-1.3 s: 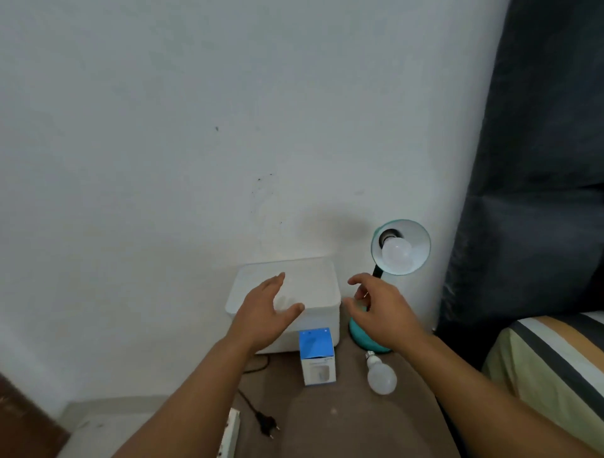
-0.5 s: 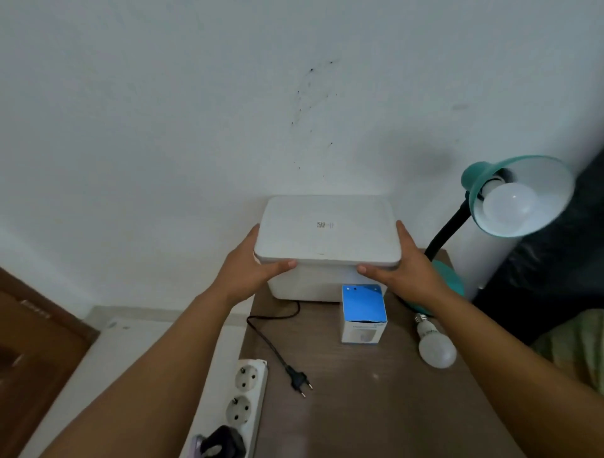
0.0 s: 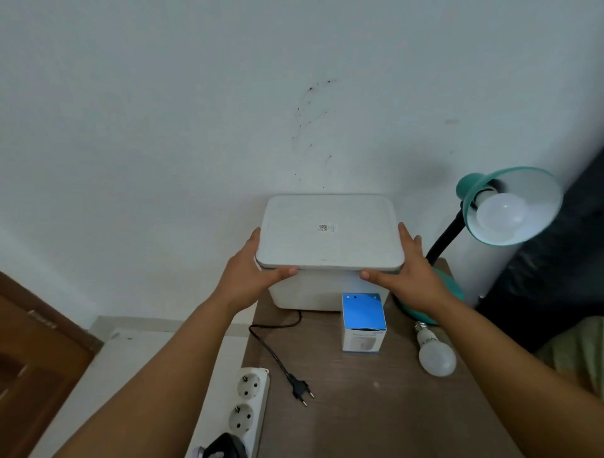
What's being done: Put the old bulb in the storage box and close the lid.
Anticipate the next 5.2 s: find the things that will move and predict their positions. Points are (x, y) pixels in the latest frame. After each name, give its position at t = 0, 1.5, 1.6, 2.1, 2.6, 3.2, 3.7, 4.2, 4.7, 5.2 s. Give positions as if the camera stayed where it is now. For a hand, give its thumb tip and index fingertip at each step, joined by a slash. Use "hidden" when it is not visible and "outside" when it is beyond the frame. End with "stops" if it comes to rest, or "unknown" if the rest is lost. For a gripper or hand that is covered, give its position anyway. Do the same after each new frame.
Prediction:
white storage box lid: (329, 231) outside outside outside stops
old white light bulb: (435, 354) (435, 354) (435, 354) (435, 354) (435, 354) (435, 354) (438, 354) (422, 267) (364, 245) (362, 249)
left hand: (296, 268)/(278, 227) outside outside outside outside (339, 381)/(297, 333) (315, 270)/(261, 247) (310, 269)/(260, 244) (309, 268)/(257, 242) (306, 275)/(258, 243)
right hand: (360, 271)/(389, 223) outside outside outside outside (446, 394)/(468, 355) (423, 364)/(441, 339) (409, 285)/(429, 251) (354, 257)/(364, 233) (356, 247)/(371, 218)

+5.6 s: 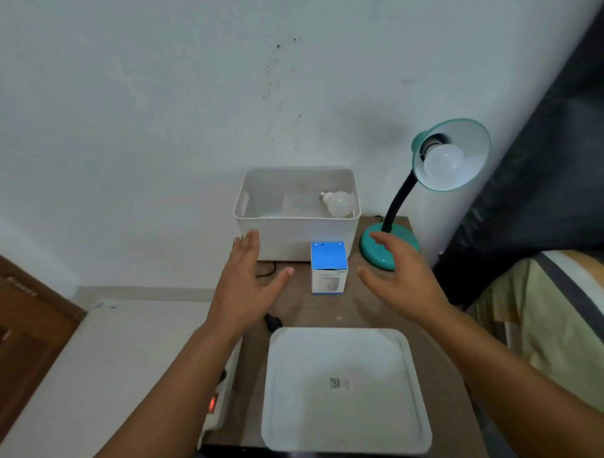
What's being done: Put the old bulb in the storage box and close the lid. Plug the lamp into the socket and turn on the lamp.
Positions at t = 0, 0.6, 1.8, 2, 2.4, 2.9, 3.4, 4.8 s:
white storage box lid: (343, 387) (342, 384) (352, 326) (342, 288) (307, 219) (302, 193) (298, 190) (296, 193)
left hand: (288, 266)/(251, 226) (310, 436)/(269, 356) (314, 394)/(273, 307) (304, 347)/(266, 267) (271, 263)/(243, 203) (269, 226)/(247, 182) (265, 222)/(248, 182) (217, 323)/(212, 298)
right hand: (359, 268)/(371, 232) (387, 440)/(402, 354) (408, 405)/(417, 305) (391, 354)/(408, 264) (343, 264)/(364, 201) (330, 225)/(349, 178) (327, 221)/(345, 178) (269, 275)/(263, 260)

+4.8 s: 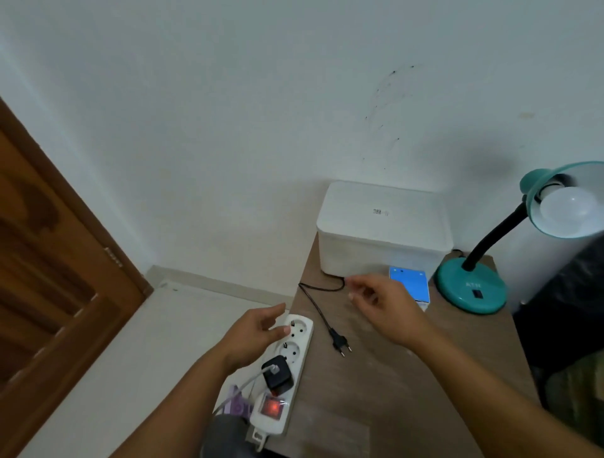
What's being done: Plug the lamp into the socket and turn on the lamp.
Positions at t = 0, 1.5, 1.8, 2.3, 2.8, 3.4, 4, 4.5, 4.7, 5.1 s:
black lamp plug with cord: (340, 342) (309, 319) (300, 323) (296, 329) stops
left hand: (289, 329)/(284, 303) (285, 336)/(288, 318) (284, 338)/(289, 319) (284, 336)/(288, 318) (285, 336)/(288, 316) (285, 336)/(288, 318) (284, 338)/(288, 320) (286, 337)/(289, 321) (276, 319)/(275, 306) (344, 312)/(346, 296)
right hand: (350, 293)/(345, 277) (308, 319)/(304, 310) (302, 325)/(295, 320) (299, 327)/(290, 326) (298, 324)/(292, 327) (298, 320)/(287, 319) (298, 330)/(292, 327) (303, 331)/(297, 318) (331, 345)/(323, 330) (416, 378)/(410, 360)

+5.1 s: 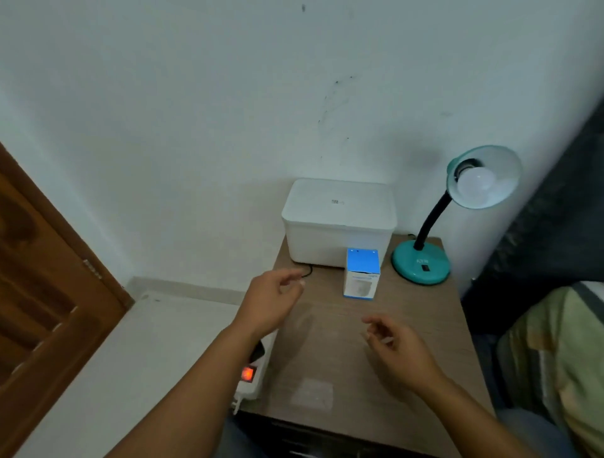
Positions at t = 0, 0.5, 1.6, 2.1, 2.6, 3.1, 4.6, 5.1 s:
left hand: (302, 281)/(304, 270) (403, 324)/(398, 300) (421, 301)/(406, 266) (424, 300)/(407, 263) (424, 298)/(409, 265) stops
right hand: (367, 334)/(360, 319) (436, 346)/(435, 325) (425, 287)/(426, 261) stops

